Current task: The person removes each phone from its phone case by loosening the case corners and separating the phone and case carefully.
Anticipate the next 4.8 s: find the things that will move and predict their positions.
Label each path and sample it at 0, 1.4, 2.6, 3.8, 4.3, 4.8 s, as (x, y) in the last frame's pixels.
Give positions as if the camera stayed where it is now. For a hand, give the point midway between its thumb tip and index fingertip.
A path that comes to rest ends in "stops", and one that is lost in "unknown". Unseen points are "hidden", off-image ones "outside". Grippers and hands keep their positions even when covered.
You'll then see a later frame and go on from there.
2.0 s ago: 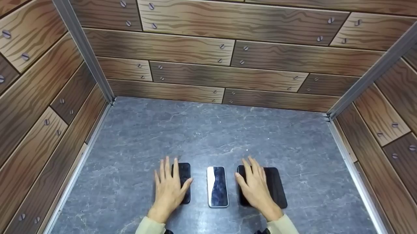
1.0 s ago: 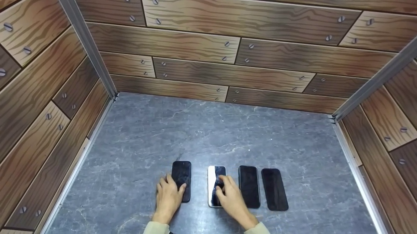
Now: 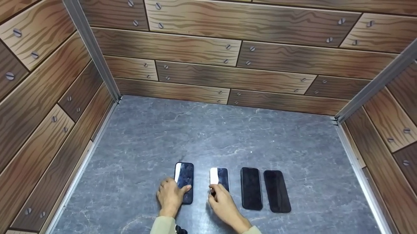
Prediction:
black smartphone: (184, 182) (203, 187) (207, 196) (211, 202) (206, 193) (201, 186)
black phone case: (183, 183) (203, 187) (207, 196) (211, 202) (206, 193) (201, 187)
left hand: (189, 186) (203, 186) (208, 190) (212, 197) (208, 191) (202, 186)
right hand: (215, 191) (219, 181) (226, 181) (228, 184) (224, 193) (215, 202)

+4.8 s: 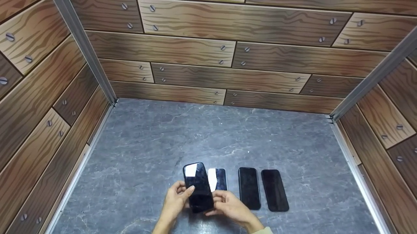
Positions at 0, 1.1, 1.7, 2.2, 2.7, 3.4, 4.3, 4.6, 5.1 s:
black smartphone: (198, 187) (198, 187) (199, 187) (200, 189) (202, 189) (207, 178) (207, 153) (203, 149) (201, 148)
black phone case: (198, 188) (198, 187) (197, 188) (194, 189) (188, 186) (190, 183) (187, 187) stops
left hand: (200, 187) (200, 185) (201, 189) (199, 192) (199, 190) (192, 183) (189, 186) stops
right hand: (213, 203) (215, 202) (220, 193) (217, 196) (215, 198) (221, 186) (219, 162) (215, 157) (212, 155)

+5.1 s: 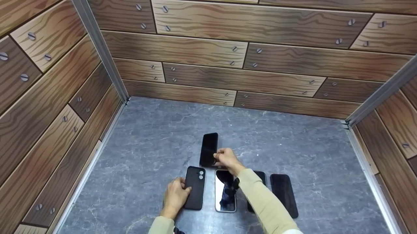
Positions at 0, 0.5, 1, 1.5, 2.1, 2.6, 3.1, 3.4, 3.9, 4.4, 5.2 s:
left hand: (195, 186) (194, 185) (192, 185) (191, 182) (203, 179) (216, 188) (222, 191) stops
right hand: (220, 157) (221, 157) (225, 152) (238, 158) (245, 179) (244, 192) (242, 196) (243, 194) (242, 193) (241, 193) (246, 182)

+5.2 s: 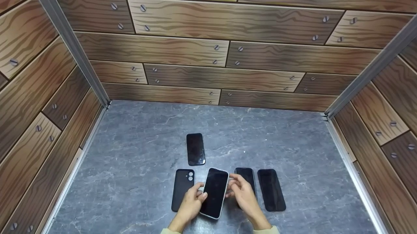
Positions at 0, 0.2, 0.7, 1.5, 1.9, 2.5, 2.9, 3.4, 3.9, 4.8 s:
silver-edged smartphone: (214, 193) (215, 194) (213, 197) (215, 201) (215, 204) (212, 196) (209, 191) stops
light blue phone case: (214, 193) (215, 194) (213, 197) (215, 201) (215, 204) (212, 196) (209, 191) stops
left hand: (214, 191) (215, 191) (213, 195) (215, 199) (218, 203) (216, 194) (212, 191) stops
right hand: (234, 180) (233, 180) (233, 182) (234, 184) (233, 185) (228, 188) (224, 199) (224, 199) (224, 200) (223, 202)

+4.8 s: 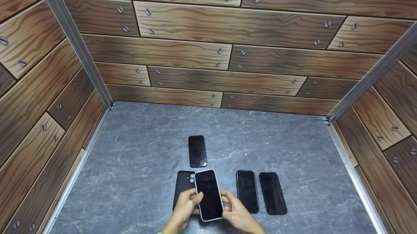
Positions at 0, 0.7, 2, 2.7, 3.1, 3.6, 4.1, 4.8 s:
silver-edged smartphone: (209, 195) (209, 193) (211, 196) (213, 194) (217, 193) (219, 189) (225, 176) (222, 157)
light blue phone case: (209, 195) (209, 193) (208, 197) (201, 194) (205, 194) (206, 191) (208, 192) (213, 198)
right hand: (225, 205) (223, 203) (224, 196) (224, 204) (229, 199) (232, 195) (237, 183) (235, 163)

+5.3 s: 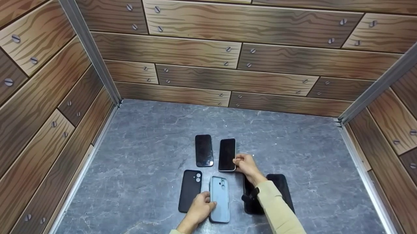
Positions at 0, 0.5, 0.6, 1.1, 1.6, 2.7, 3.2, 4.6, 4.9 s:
left hand: (221, 199) (219, 193) (219, 192) (216, 191) (223, 188) (243, 198) (247, 197) (255, 196) (249, 193)
right hand: (238, 162) (242, 160) (243, 161) (251, 169) (263, 177) (278, 196) (271, 196) (265, 196) (264, 194)

